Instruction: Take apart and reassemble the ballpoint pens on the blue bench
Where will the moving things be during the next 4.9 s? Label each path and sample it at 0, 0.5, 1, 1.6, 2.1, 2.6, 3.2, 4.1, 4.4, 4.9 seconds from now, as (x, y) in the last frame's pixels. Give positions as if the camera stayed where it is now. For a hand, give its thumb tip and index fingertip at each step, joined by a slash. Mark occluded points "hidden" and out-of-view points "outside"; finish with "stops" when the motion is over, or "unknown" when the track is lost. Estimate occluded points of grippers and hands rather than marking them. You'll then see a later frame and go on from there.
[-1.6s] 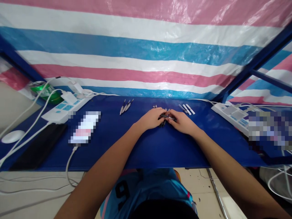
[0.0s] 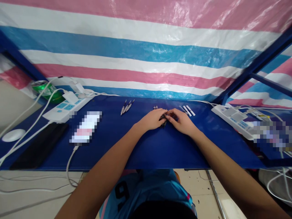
left hand: (165, 119)/(168, 118) (166, 118)/(169, 118) (166, 116)/(169, 115) (167, 114)/(169, 115) (167, 115)/(168, 117) (167, 116)/(168, 117) (167, 116)/(168, 117) (168, 119)/(167, 118) (167, 116)/(166, 119) (167, 114)/(166, 118)

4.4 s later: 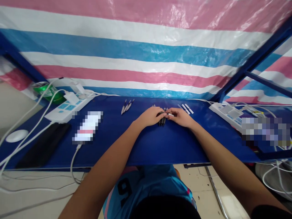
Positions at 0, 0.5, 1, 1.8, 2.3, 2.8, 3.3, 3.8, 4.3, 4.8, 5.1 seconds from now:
left hand: (166, 115)/(165, 118) (166, 113)/(165, 116) (167, 111)/(168, 104) (165, 113)/(168, 112) (165, 114)/(167, 112) (164, 113)/(166, 112) (165, 115)/(167, 113) stops
right hand: (167, 118)/(165, 116) (169, 117)/(168, 115) (169, 114)/(168, 108) (170, 111)/(170, 108) (171, 110)/(169, 111) (168, 113)/(168, 111) (167, 115)/(167, 115) (166, 117)/(165, 118) stops

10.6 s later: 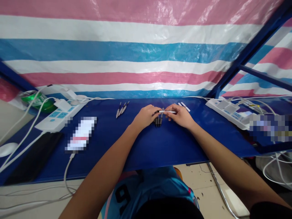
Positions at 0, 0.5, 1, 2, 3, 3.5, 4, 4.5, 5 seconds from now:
left hand: (158, 113)/(162, 111) (159, 114)/(162, 111) (159, 114)/(163, 111) (162, 117)/(164, 115) (160, 113)/(164, 110) (161, 113)/(164, 112) (161, 117)/(164, 117) stops

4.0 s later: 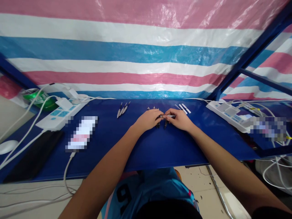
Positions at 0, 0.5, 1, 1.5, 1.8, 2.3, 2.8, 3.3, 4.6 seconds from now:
white pen barrel: (169, 116) (169, 116) (169, 116) (168, 117) (168, 117) (166, 118) (166, 118) (166, 117) (171, 110)
black pen grip with refill: (159, 117) (159, 117) (159, 117) (159, 118) (159, 119) (158, 119) (160, 118) (160, 118) (152, 106)
left hand: (162, 118)/(165, 118) (163, 119)/(165, 118) (163, 119)/(165, 119) (163, 121)/(164, 119) (163, 121)/(164, 119) (163, 121)/(163, 120) (163, 121)/(162, 121) (163, 120)/(163, 120) (156, 106)/(157, 105)
right hand: (164, 118)/(165, 118) (164, 118)/(165, 118) (164, 118)/(165, 118) (164, 118)/(164, 118) (164, 119)/(164, 119) (163, 120)/(163, 120) (163, 120)/(163, 121) (163, 119)/(164, 121) (171, 108)/(170, 103)

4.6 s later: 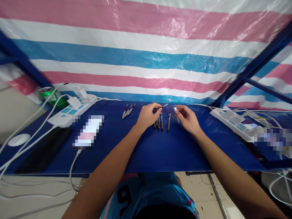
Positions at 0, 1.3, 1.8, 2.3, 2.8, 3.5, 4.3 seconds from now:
white pen barrel: (177, 114) (175, 121) stops
black pen grip with refill: (157, 109) (148, 113) (151, 121) (151, 121) hidden hidden hidden
gray pen grip with refill: (130, 111) (130, 111) (130, 110) (132, 109) (158, 109) (161, 113) (162, 116)
translucent gray pen barrel: (182, 112) (182, 112) (182, 112) (181, 113) (171, 112) (171, 114) (171, 116)
left hand: (161, 109)/(162, 108) (149, 113)/(149, 112) (136, 108)/(136, 107) (138, 106)/(142, 101) (160, 110)/(164, 108) (163, 113)/(164, 113) (162, 119)/(166, 117)
right hand: (176, 113)/(175, 107) (175, 114)/(175, 113) (184, 114)/(186, 114) (181, 113)/(182, 115) (174, 115)/(171, 112) (172, 117)/(169, 114) (172, 117)/(169, 115)

